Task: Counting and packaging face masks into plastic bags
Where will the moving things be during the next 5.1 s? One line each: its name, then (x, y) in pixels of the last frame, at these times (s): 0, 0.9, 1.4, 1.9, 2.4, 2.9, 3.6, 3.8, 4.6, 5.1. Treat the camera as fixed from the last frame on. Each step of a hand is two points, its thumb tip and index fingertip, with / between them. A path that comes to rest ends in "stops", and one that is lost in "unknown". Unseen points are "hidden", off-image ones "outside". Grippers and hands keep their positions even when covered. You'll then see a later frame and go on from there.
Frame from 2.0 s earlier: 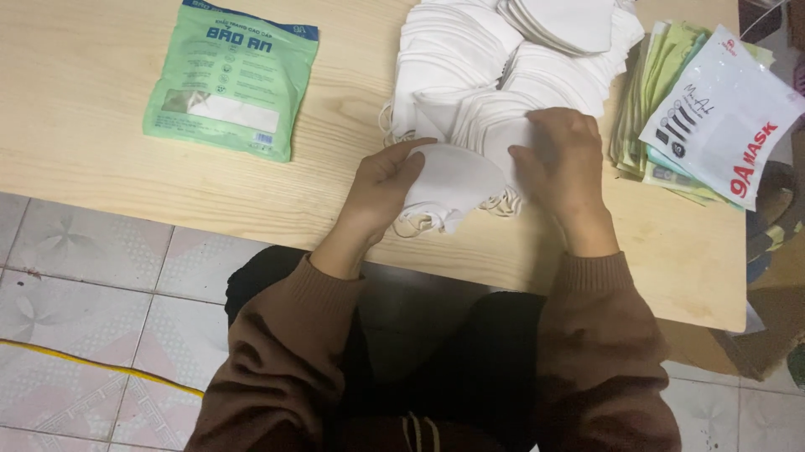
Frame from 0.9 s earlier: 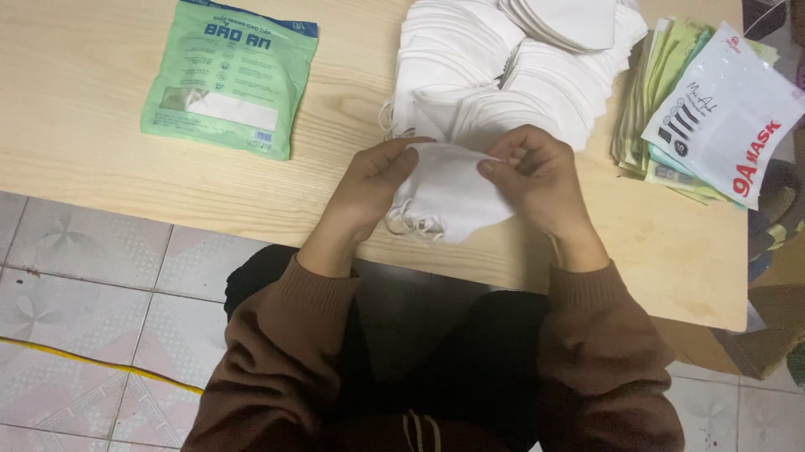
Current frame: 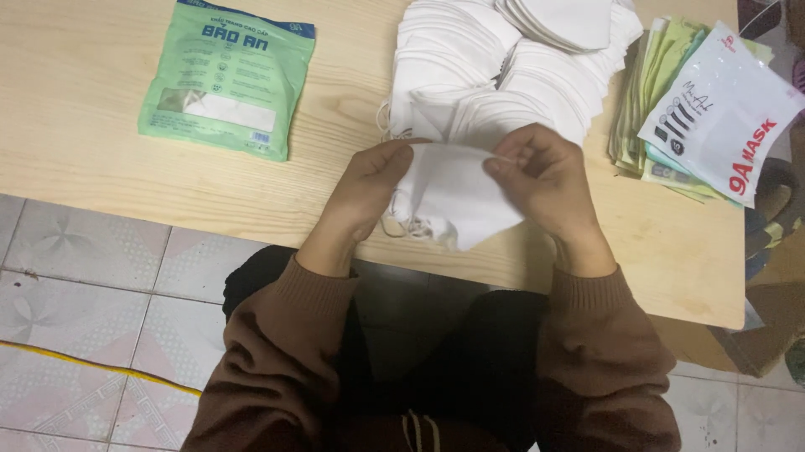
white face mask: hidden hidden (510, 146) (530, 147) (455, 188) (449, 190) hidden hidden hidden hidden
white face mask: hidden hidden hidden hidden hidden hidden (505, 147) (509, 151) (455, 197) hidden
left hand: (409, 145)/(426, 139) (420, 159)/(430, 145) (420, 157)/(431, 142) (411, 152)/(422, 139) (413, 146)/(424, 136) (434, 158)/(438, 145) (417, 157)/(427, 138) stops
right hand: (484, 165)/(489, 153) (499, 142)/(500, 137) (528, 144)/(540, 121) (578, 111)/(588, 117) (467, 161)/(476, 153) (460, 162)/(467, 158) (516, 148)/(533, 121) (531, 136)/(543, 130) (471, 172)/(475, 157) (462, 167)/(464, 153)

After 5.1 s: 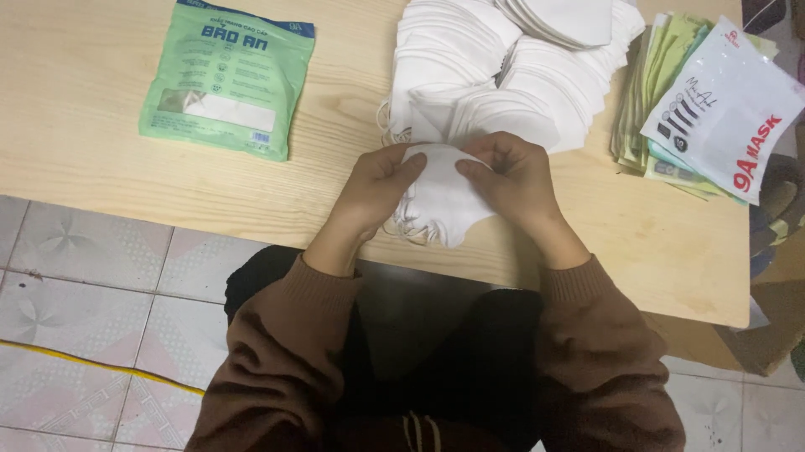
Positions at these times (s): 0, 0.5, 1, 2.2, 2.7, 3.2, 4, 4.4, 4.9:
stack of white face masks: (440, 193) (440, 193) (430, 199) (440, 195) (428, 191) (403, 182) (440, 199) (436, 211) (439, 216)
white face mask: hidden hidden hidden hidden (512, 154) (523, 179) (448, 199) hidden hidden
left hand: (421, 153)/(429, 150) (423, 153)/(433, 149) (419, 148)/(425, 141) (421, 166)/(428, 144) (408, 169)/(408, 147) (381, 156)/(389, 142) (409, 157)/(422, 150) (404, 178)/(416, 176) (406, 179)/(415, 164)
right hand: (463, 165)/(465, 151) (468, 165)/(474, 147) (508, 139)/(506, 136) (507, 149)/(527, 116) (530, 142)/(547, 143) (551, 168)/(569, 148) (457, 176)/(471, 162) (454, 178)/(466, 167) (461, 186)/(472, 173)

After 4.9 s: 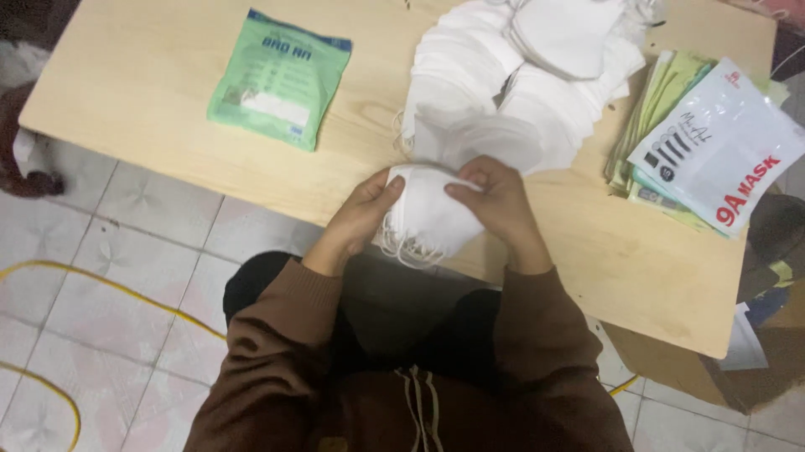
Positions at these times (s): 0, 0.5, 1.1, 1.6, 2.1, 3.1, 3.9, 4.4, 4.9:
stack of white face masks: (428, 211) (430, 199) (434, 182) (428, 183) (429, 187) (434, 192) (433, 197) (411, 221) (428, 214)
white face mask: hidden hidden (534, 155) (494, 212) (443, 195) hidden hidden hidden hidden
left hand: (401, 177)/(414, 166) (414, 179)/(422, 157) (411, 159)/(417, 135) (410, 158)/(415, 141) (416, 157)/(421, 145) (426, 171)/(432, 148) (416, 171)/(423, 151) (404, 201)/(385, 152) (385, 193)/(410, 178)
right hand: (449, 189)/(460, 178) (491, 160)/(506, 134) (551, 148)/(576, 148) (492, 208)/(501, 190) (449, 175)/(460, 168) (496, 164)/(520, 139) (455, 187)/(466, 175) (446, 243)/(429, 212) (434, 239)/(448, 206)

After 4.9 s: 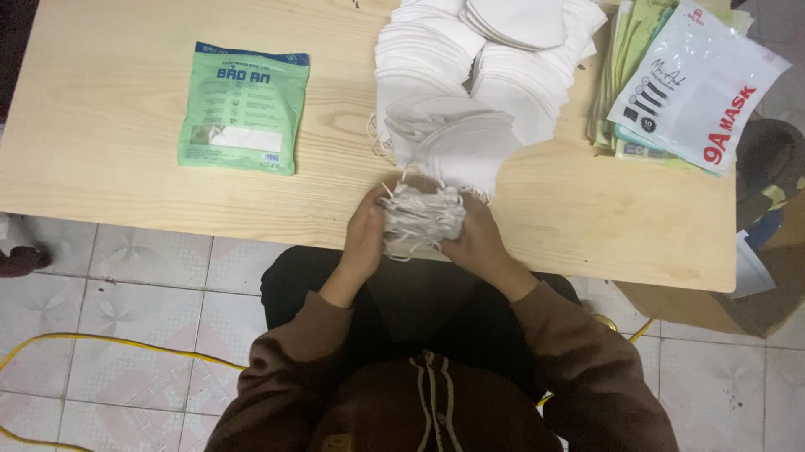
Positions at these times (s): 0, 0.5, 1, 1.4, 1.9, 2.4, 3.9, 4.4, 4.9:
stack of white face masks: (420, 216) (432, 212) (453, 184) (440, 154) (444, 158) (405, 191) (418, 185) (421, 185) (424, 187)
left hand: (373, 207)/(395, 184) (396, 200)/(397, 167) (351, 155)/(409, 146) (416, 148)/(415, 119) (404, 141)/(413, 117) (367, 129)/(397, 143) (382, 117)/(409, 132) (385, 117)/(412, 134) (385, 125)/(409, 139)
right hand: (430, 238)/(438, 202) (422, 234)/(446, 197) (473, 184)/(475, 166) (485, 133)/(487, 112) (461, 160)/(474, 138) (419, 217)/(433, 171) (443, 183)/(447, 163) (447, 170)/(445, 147) (431, 189)/(434, 167)

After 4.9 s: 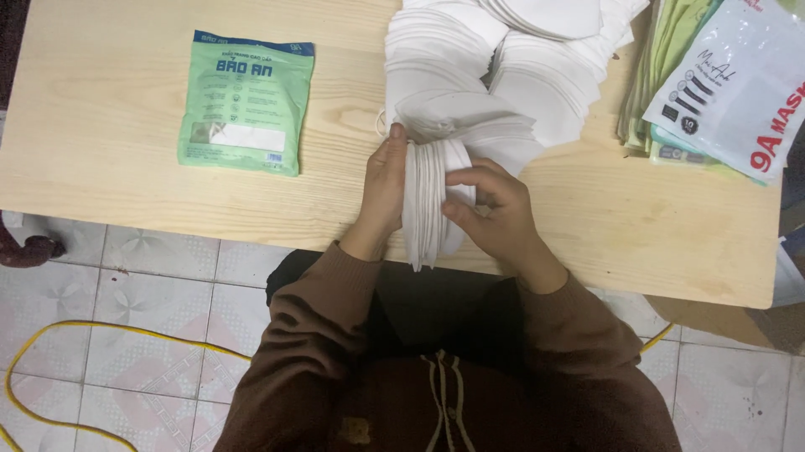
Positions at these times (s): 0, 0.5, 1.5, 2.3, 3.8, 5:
stack of white face masks: (435, 198) (434, 199) (435, 200) (437, 203) (440, 202) (519, 125)
right hand: (442, 203)/(446, 179) (436, 207)/(445, 173) (452, 196)/(445, 160) (437, 211)/(445, 162) (450, 196)/(449, 161) (552, 141)/(591, 121)

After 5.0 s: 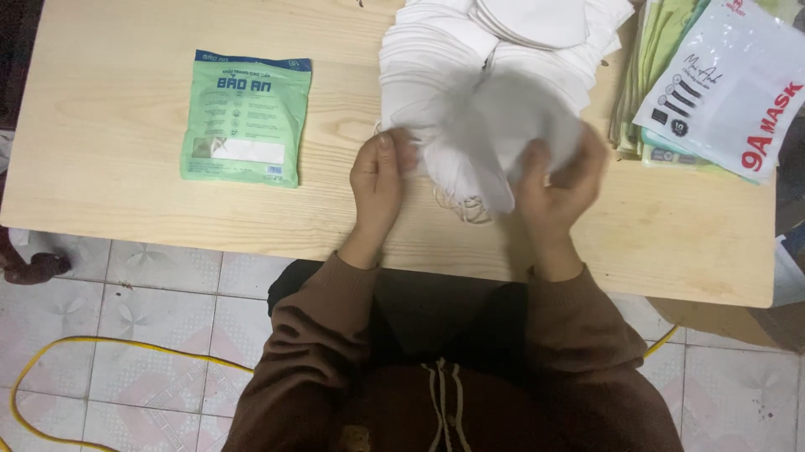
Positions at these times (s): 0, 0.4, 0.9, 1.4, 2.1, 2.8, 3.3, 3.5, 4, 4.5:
stack of white face masks: (509, 132) (618, 105) (605, 109) (557, 127) (465, 172) (305, 116) (293, 116) (271, 123) (185, 214) (445, 261)
white 9A MASK bag: (722, 85) (722, 85) (722, 85) (722, 85) (722, 85) (741, 88) (735, 103) (748, 94) (431, 191) (417, 191)
left hand: (378, 137)/(406, 148) (487, 213)/(480, 188) (490, 228)/(501, 193) (489, 191)/(462, 136) (448, 193)/(442, 152) (307, 133)/(322, 117) (299, 128)/(305, 108) (275, 134)/(277, 105) (182, 217)/(160, 187) (443, 269)/(446, 232)
right hand: (541, 146)/(578, 127) (639, 130)/(679, 116) (634, 120)/(670, 115) (586, 135)/(613, 119) (466, 191)/(486, 131) (629, 152)/(671, 111) (680, 132)/(685, 132) (676, 118)/(701, 104) (381, 146)/(397, 100) (474, 263)/(451, 226)

